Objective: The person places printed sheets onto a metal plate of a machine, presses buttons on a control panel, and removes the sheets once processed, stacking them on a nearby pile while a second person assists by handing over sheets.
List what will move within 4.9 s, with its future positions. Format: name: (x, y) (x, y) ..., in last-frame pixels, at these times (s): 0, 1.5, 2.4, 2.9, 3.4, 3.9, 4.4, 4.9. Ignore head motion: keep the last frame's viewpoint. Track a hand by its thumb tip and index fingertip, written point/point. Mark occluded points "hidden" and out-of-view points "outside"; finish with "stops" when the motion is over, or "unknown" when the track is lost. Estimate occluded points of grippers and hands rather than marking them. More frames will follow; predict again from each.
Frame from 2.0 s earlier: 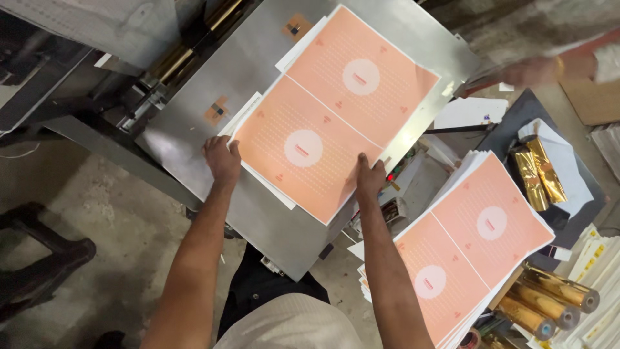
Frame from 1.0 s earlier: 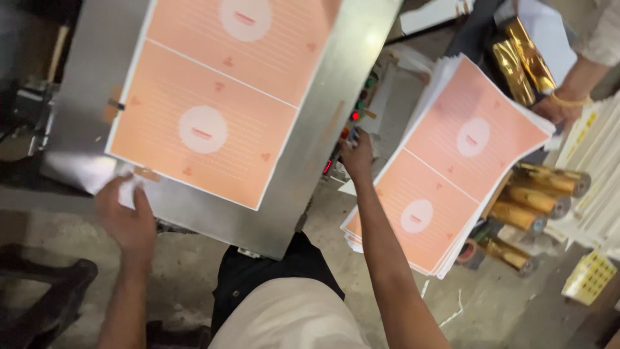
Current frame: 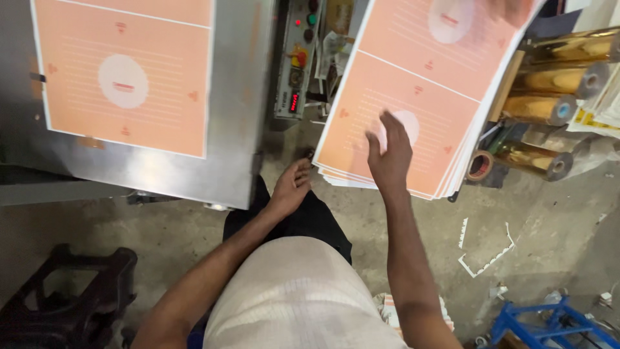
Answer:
orange printed sheet: (418, 76) (425, 102) outside (105, 9) stops
orange printed sheet: hidden (438, 87) (438, 87) (438, 87) (438, 87) (455, 90) (434, 37) outside
left hand: (312, 182)/(308, 157) (380, 87)/(382, 75) (116, 101)/(113, 102) (44, 120)/(36, 122) (260, 125)/(249, 111) (380, 164)/(369, 152) (381, 100)/(380, 69) (149, 96)/(143, 94)
right hand: (367, 130)/(380, 113) (441, 154)/(416, 148) (254, 20)/(267, 31) (261, 63)/(262, 51) (461, 173)/(466, 176) (435, 178)/(440, 179) (456, 120)/(462, 100) (289, 26)/(297, 0)

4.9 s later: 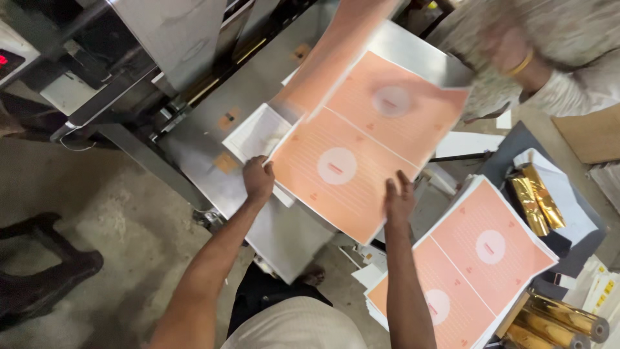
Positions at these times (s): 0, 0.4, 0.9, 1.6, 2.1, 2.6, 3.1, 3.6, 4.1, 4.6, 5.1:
orange printed sheet: (366, 134) (312, 130) (264, 127) (264, 127) (264, 127) (264, 127) hidden hidden hidden hidden hidden
orange printed sheet: (463, 276) (463, 276) (463, 276) (463, 276) (463, 276) (463, 276) (469, 289) (472, 279) (484, 284) (402, 167) (340, 153)
left hand: (274, 159)/(270, 155) (223, 141)/(216, 138) (233, 142)/(238, 135) (416, 339)/(419, 316) (403, 321)/(398, 289) (88, 176)/(59, 169) (115, 191)/(115, 186) (427, 317)/(405, 294) (464, 315)/(468, 299) (306, 189)/(302, 185) (249, 173)/(245, 170)
right hand: (391, 176)/(400, 166) (346, 179)/(351, 172) (450, 338)/(453, 341) outside outside (394, 317)/(385, 297) (407, 317)/(401, 305) outside/(463, 334) outside (426, 233)/(421, 234) (362, 208)/(367, 218)

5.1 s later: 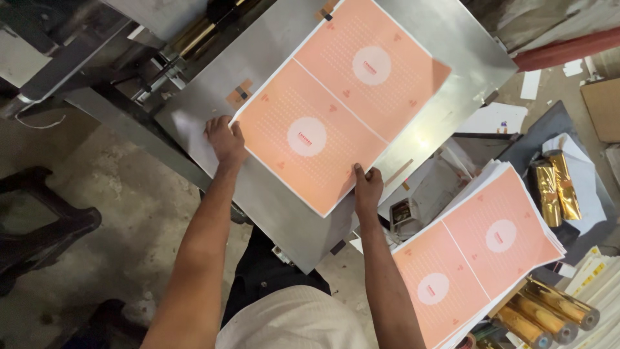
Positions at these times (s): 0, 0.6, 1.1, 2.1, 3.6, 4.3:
orange printed sheet: (469, 264) (469, 264) (469, 264) (469, 264) (557, 189) (348, 87)
left hand: (238, 118)/(233, 114) (194, 117)/(187, 111) (183, 337)/(176, 327) (331, 277)/(328, 262) (456, 188)/(459, 176) (244, 97)/(236, 94)
right hand: (357, 163)/(361, 174) (398, 193)/(402, 191) (394, 171)/(405, 162) (494, 331)/(501, 333) (529, 260)/(529, 238) (382, 140)/(389, 131)

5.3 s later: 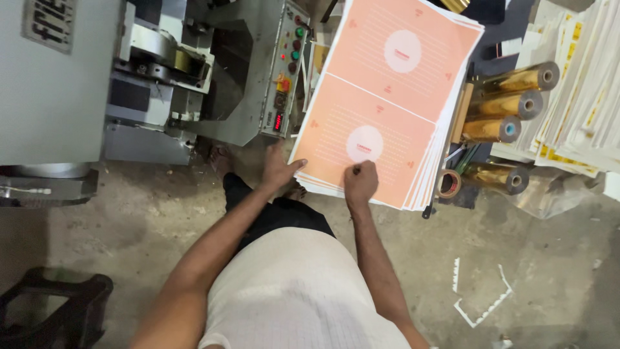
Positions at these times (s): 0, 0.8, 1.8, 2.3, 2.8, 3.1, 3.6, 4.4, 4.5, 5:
orange printed sheet: (382, 99) (371, 72) (94, 25) outside outside outside outside hidden hidden hidden
orange printed sheet: hidden (388, 100) (388, 100) (388, 100) (388, 100) (386, 95) (382, 93) (377, 98) (376, 98) (361, 88)
left hand: (306, 161)/(285, 135) (288, 76)/(293, 64) (41, 109)/(33, 111) (5, 78)/(2, 70) (322, 170)/(307, 145) (312, 163)/(305, 146) outside outside (109, 178)/(94, 164) (309, 137)/(306, 137)
right hand: (353, 168)/(358, 172) (392, 139)/(395, 123) (206, 75)/(210, 62) (399, 167)/(404, 169) (354, 173)/(359, 177) (322, 176)/(331, 165) (324, 161)/(330, 166) (335, 167)/(338, 166) (345, 164)/(343, 165) (304, 162)/(306, 151)

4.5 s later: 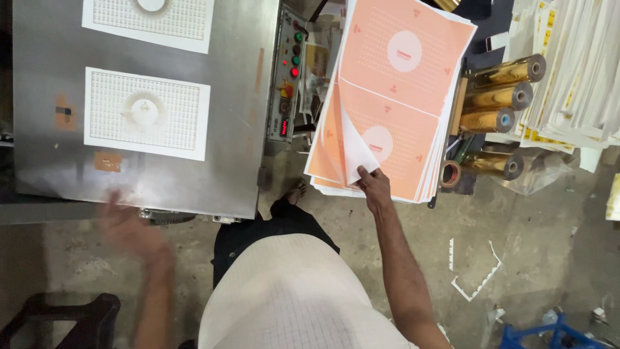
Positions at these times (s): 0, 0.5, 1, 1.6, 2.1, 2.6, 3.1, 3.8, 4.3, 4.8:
orange printed sheet: (389, 99) (384, 94) (389, 78) (206, 44) (166, 68) (155, 68) stops
orange printed sheet: hidden hidden (420, 113) (420, 113) (420, 113) (420, 113) (420, 113) (420, 113) (420, 113) (433, 112)
left hand: (138, 207)/(121, 194) (330, 144)/(325, 143) (318, 90)/(321, 79) (143, 131)/(136, 130) (113, 157)/(104, 159) (73, 218)/(61, 222) (211, 347)/(205, 346) (349, 207)/(340, 186) (350, 180)/(338, 174) (399, 151)/(396, 147)
right hand: (362, 166)/(360, 166) (333, 171)/(334, 159) (405, 142)/(391, 141) (272, 95)/(278, 97) (265, 127)/(271, 124) (308, 107)/(320, 92) (293, 86)/(312, 61) (418, 201)/(431, 190) (400, 195)/(413, 183) (426, 182)/(439, 167)

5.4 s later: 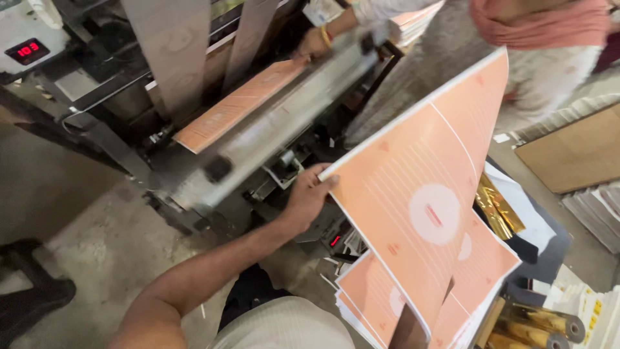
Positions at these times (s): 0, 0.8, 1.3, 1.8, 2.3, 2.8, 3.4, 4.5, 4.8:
orange printed sheet: (431, 179) (278, 136) (253, 106) (253, 106) (253, 106) (253, 106) hidden hidden hidden
orange printed sheet: (465, 281) (465, 281) (465, 281) (465, 281) (446, 284) (422, 170) (305, 165) hidden hidden
left hand: (337, 177)/(341, 172) (206, 160)/(200, 158) (176, 112)/(180, 107) (374, 303)/(362, 281) (429, 282)/(429, 274) (319, 174)/(319, 173) (224, 167)/(220, 163) (380, 335)/(377, 305) (408, 333)/(401, 317)
right hand: (430, 249)/(432, 237) (305, 190)/(312, 184) (385, 263)/(391, 262) outside outside (436, 232)/(440, 222) (326, 191)/(330, 185) (412, 344)/outside outside

